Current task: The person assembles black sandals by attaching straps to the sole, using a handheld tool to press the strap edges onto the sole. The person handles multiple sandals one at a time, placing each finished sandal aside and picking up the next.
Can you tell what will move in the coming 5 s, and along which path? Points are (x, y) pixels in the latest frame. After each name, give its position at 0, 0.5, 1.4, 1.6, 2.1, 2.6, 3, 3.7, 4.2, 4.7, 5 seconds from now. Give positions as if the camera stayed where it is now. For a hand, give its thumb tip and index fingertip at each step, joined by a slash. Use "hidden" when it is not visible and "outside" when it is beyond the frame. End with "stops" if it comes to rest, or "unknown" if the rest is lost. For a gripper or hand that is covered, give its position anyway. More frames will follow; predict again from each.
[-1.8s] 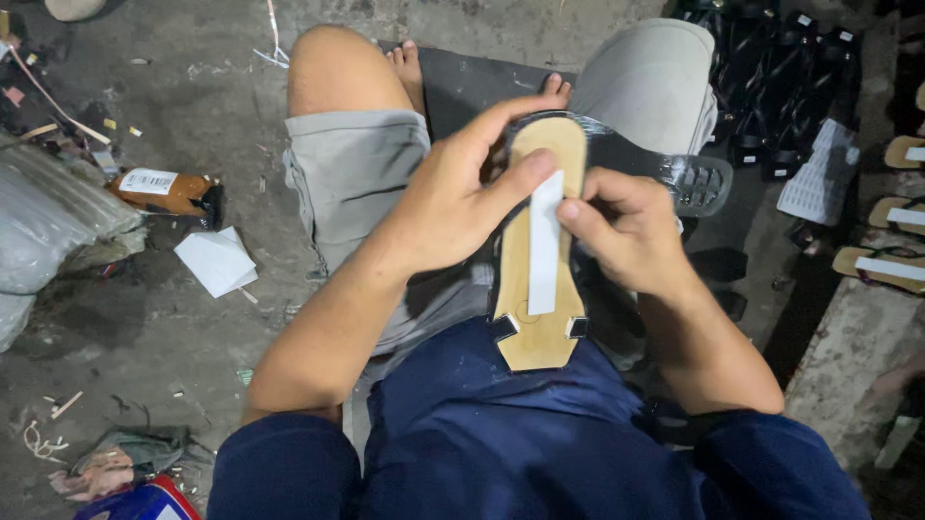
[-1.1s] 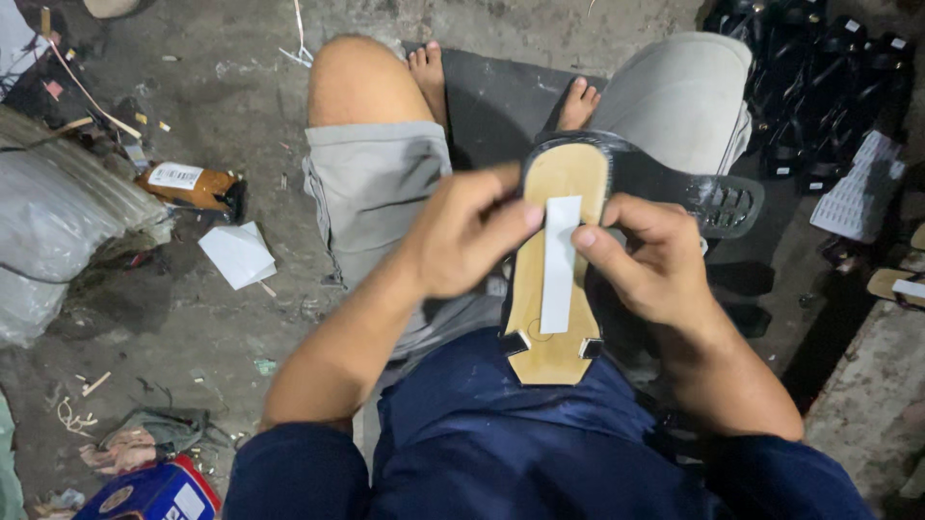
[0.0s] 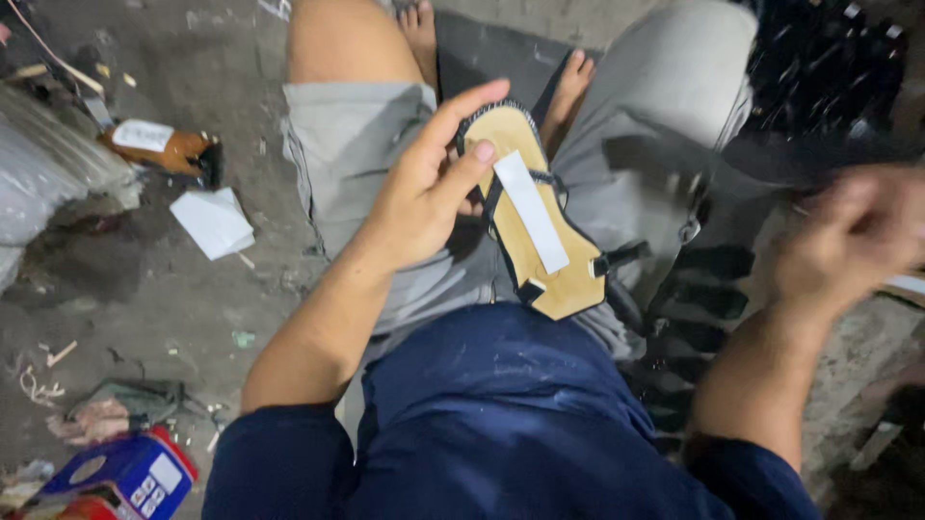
black strapped sandal with tan underside: (532, 214) (547, 228) (544, 238) (546, 235) (533, 255) (651, 176) (603, 181) (604, 191) (605, 217) (608, 234) (589, 241)
black rubber outsole: (737, 181) (625, 288) (575, 280) (583, 280) (577, 280) (701, 214) (619, 240) (610, 254) (626, 258) (642, 269) (631, 265)
left hand: (492, 149)/(502, 87) (490, 188)/(537, 131) (544, 231)/(569, 167) (541, 227)/(555, 182) (532, 229)/(537, 186) (524, 284)/(512, 214) (593, 271)/(564, 219) (596, 212)/(576, 201) (586, 262)/(587, 180) (592, 256)/(598, 219) (561, 247)/(568, 222)
right hand: (788, 204)/(782, 203) (678, 272)/(668, 234) (594, 251)/(601, 213) (584, 258)/(593, 217) (569, 278)/(590, 235) (766, 182)/(784, 151) (669, 182)/(697, 145) (661, 191)/(695, 142) (669, 215)/(678, 216) (668, 247)/(685, 223) (655, 240)/(678, 200)

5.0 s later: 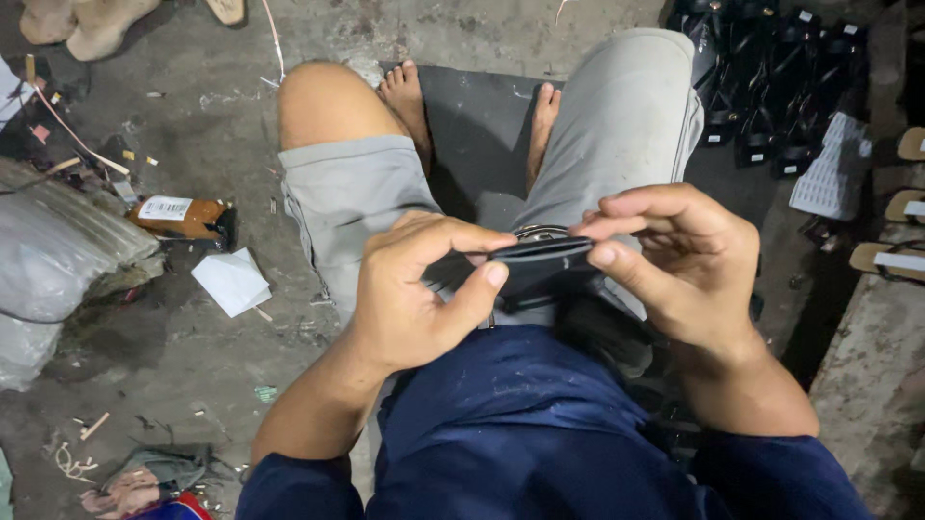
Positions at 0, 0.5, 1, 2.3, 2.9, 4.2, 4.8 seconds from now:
black strapped sandal with tan underside: (535, 257) (508, 240) (522, 216) (560, 196) (761, 290) (584, 258) (580, 247)
black rubber outsole: (538, 274) (508, 213) (523, 198) (563, 184) (769, 292) (587, 247) (584, 229)
left hand: (504, 265)/(506, 243) (357, 178)/(347, 147) (600, 226)/(599, 191) (620, 214)/(610, 195) (745, 319)/(767, 278) (542, 332)/(520, 297) (557, 310)/(546, 283)
right hand: (602, 248)/(616, 209) (620, 287)/(633, 239) (602, 244)/(616, 207) (651, 231)/(646, 211) (895, 373)/(859, 324) (567, 334)/(559, 286) (555, 299)/(566, 284)

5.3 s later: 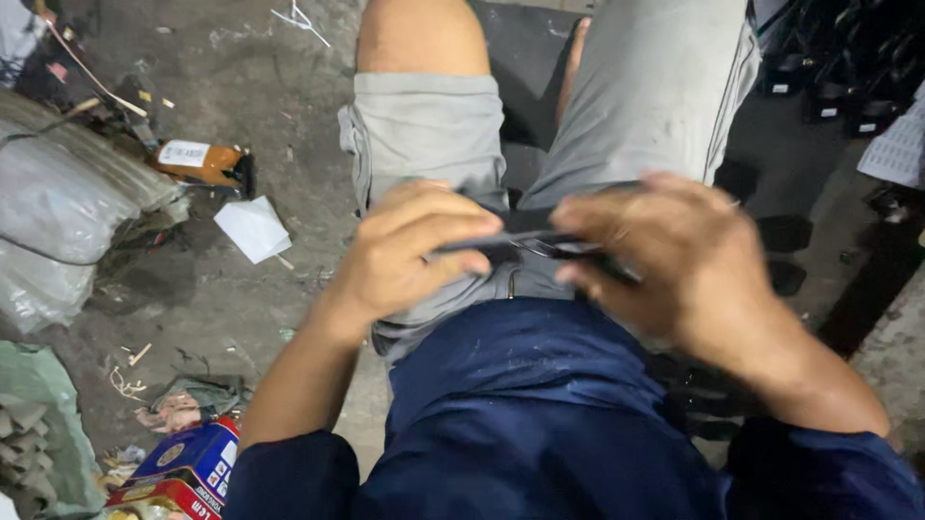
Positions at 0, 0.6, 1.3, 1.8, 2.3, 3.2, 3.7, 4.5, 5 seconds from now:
black strapped sandal with tan underside: (528, 234) (571, 220) (496, 142) (517, 149) (518, 214) (503, 217) (514, 227) (521, 229) (520, 237)
black rubber outsole: (528, 220) (571, 202) hidden hidden hidden (522, 216) (534, 226) (540, 229) (537, 237)
black-handled cobbler's hammer: hidden hidden hidden hidden hidden (613, 278) (721, 309) (634, 327) (639, 330)
left hand: (495, 271)/(494, 227) (525, 232)/(530, 198) (494, 184)/(496, 165) (531, 221)/(533, 207) (491, 194)/(497, 185) (523, 252)/(479, 100) (515, 330)/(503, 164) (543, 328)/(518, 180) (544, 315)/(511, 182)
right hand: (565, 273)/(569, 217) (598, 244)/(637, 203) (536, 237)/(540, 212) (550, 236)/(556, 217) (562, 276)/(573, 255) (598, 304)/(579, 237) (666, 284)/(684, 245) (570, 346)/(562, 332) (568, 335)/(565, 325)

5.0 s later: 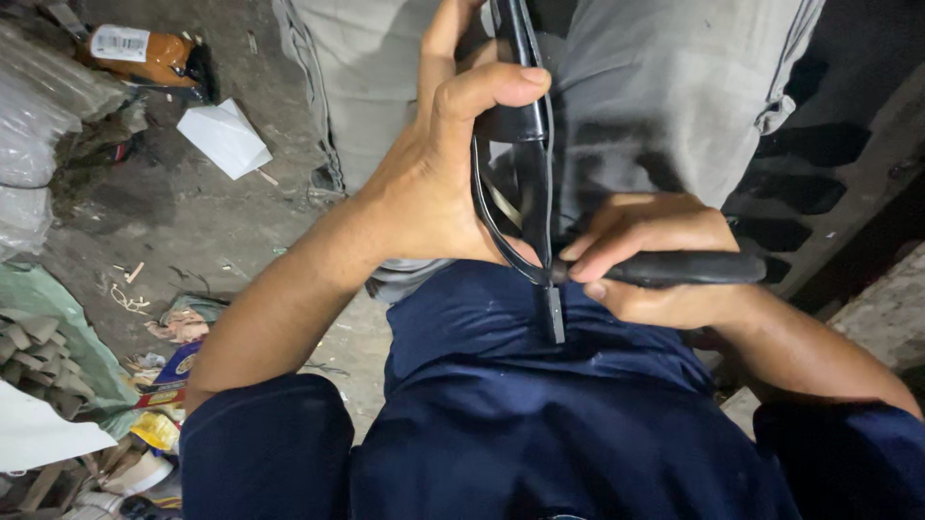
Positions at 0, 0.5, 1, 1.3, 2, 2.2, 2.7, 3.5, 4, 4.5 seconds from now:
black strapped sandal with tan underside: (526, 166) (515, 149) (505, 173) (501, 164) (540, 161) (535, 159) (547, 170) (568, 205) (542, 179) (539, 213)
black rubber outsole: (549, 166) (539, 149) (534, 172) (532, 163) (577, 167) (573, 163) (579, 169) (614, 199) (579, 179) (565, 225)
black-handled cobbler's hammer: (665, 269) (653, 223) (686, 165) (704, 161) (758, 206) (757, 205) (777, 202) outside (754, 225) (679, 244)
left hand: (554, 261)/(513, 88) (527, 234)/(520, 82) (514, 179)/(487, 1) (530, 175)/(494, 10) (566, 229)/(567, 88) (572, 220)/(573, 91) (569, 194)/(582, 106) (610, 270)/(617, 118) (573, 252)/(619, 78) (554, 262)/(599, 191)
right hand: (582, 283)/(580, 273) (566, 205)/(573, 201) (599, 185)/(591, 167) (601, 186)/(584, 168) (647, 225)/(648, 207) (648, 226)/(631, 214) (650, 206)/(656, 195) (732, 275)/(736, 266) (639, 241)/(638, 233) (603, 257)/(604, 249)

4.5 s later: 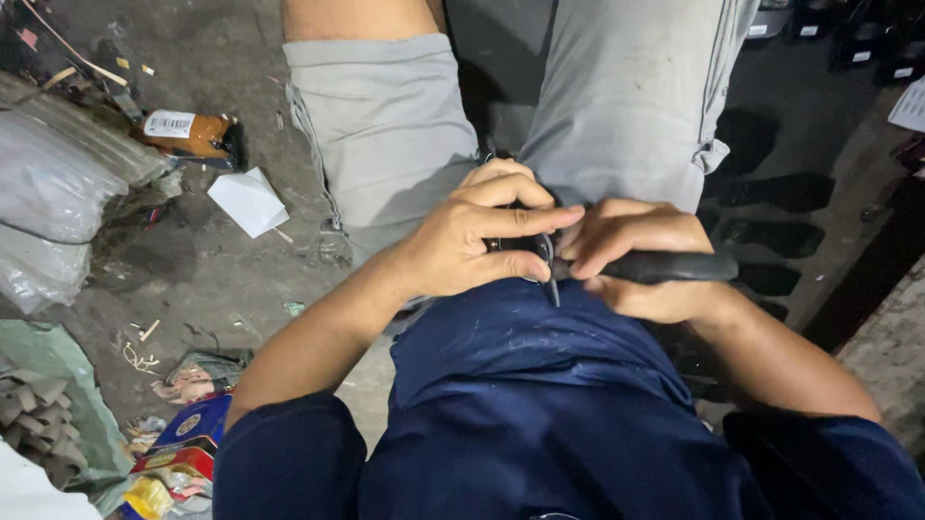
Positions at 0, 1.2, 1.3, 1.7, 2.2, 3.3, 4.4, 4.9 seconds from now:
black strapped sandal with tan underside: (526, 243) (532, 215) (513, 199) (505, 178) (525, 180) (550, 183) (558, 211) (570, 227)
black rubber outsole: (549, 253) (550, 207) (521, 188) (513, 178) (534, 180) (563, 183) (565, 212) (578, 225)
black-handled cobbler's hammer: (650, 267) (647, 281) (642, 297) (653, 289) (658, 282) (685, 285) (710, 249) (712, 243)
left hand: (541, 287)/(576, 221) (555, 243)/(518, 141) (538, 227)/(442, 110) (531, 284)/(497, 124) (556, 303)/(527, 134) (556, 318)/(579, 195) (548, 256)/(555, 91) (553, 263)/(572, 138)
right hand: (586, 282)/(584, 273) (581, 258)/(591, 224) (568, 263)/(591, 236) (589, 301)/(592, 287) (594, 301)/(593, 289) (621, 324)/(603, 307) (613, 279)/(615, 262) (613, 273)/(611, 255)

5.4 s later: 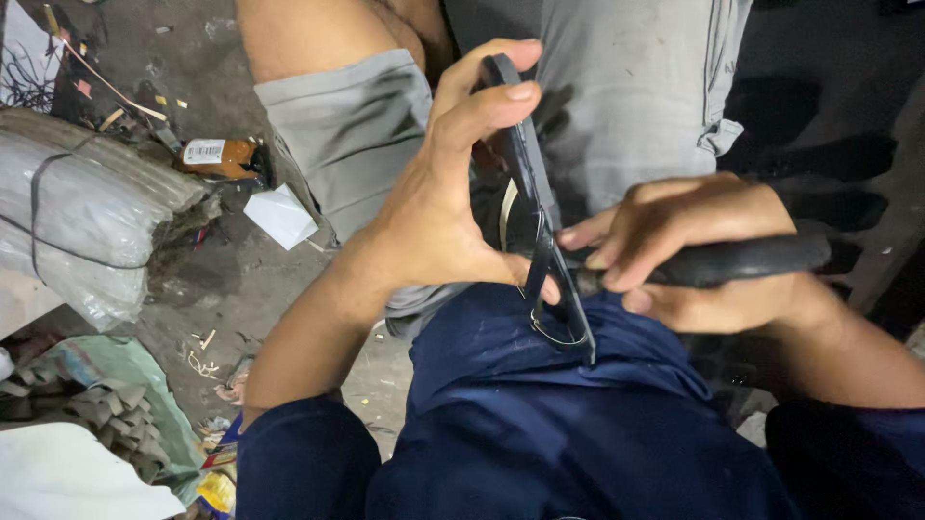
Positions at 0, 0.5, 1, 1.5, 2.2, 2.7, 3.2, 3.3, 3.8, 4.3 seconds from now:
black strapped sandal with tan underside: (538, 217) (547, 229) (550, 243) (554, 245) (653, 211) (624, 202) (834, 13) (802, 3) outside (662, 21)
black rubber outsole: (549, 217) (558, 226) (561, 245) (562, 248) (612, 204) (638, 182) hidden hidden hidden hidden
black-handled cobbler's hammer: (701, 263) (715, 241) (705, 225) (717, 228) (652, 220) (618, 216) stops
left hand: (557, 295)/(514, 108) (536, 257)/(527, 128) (549, 274)/(544, 176) (549, 284)/(545, 193) (622, 268)/(620, 88) (553, 268)/(564, 175) (365, 45)/outside (342, 9)/outside (375, 3)/outside outside
right hand: (621, 299)/(621, 284) (632, 275)/(632, 260) (619, 272)/(616, 254) (622, 285)/(616, 270) (661, 256)/(699, 146) (768, 195)/(773, 163) (894, 49)/(880, 39) (838, 40)/(836, 46) (672, 66)/(662, 81) outside

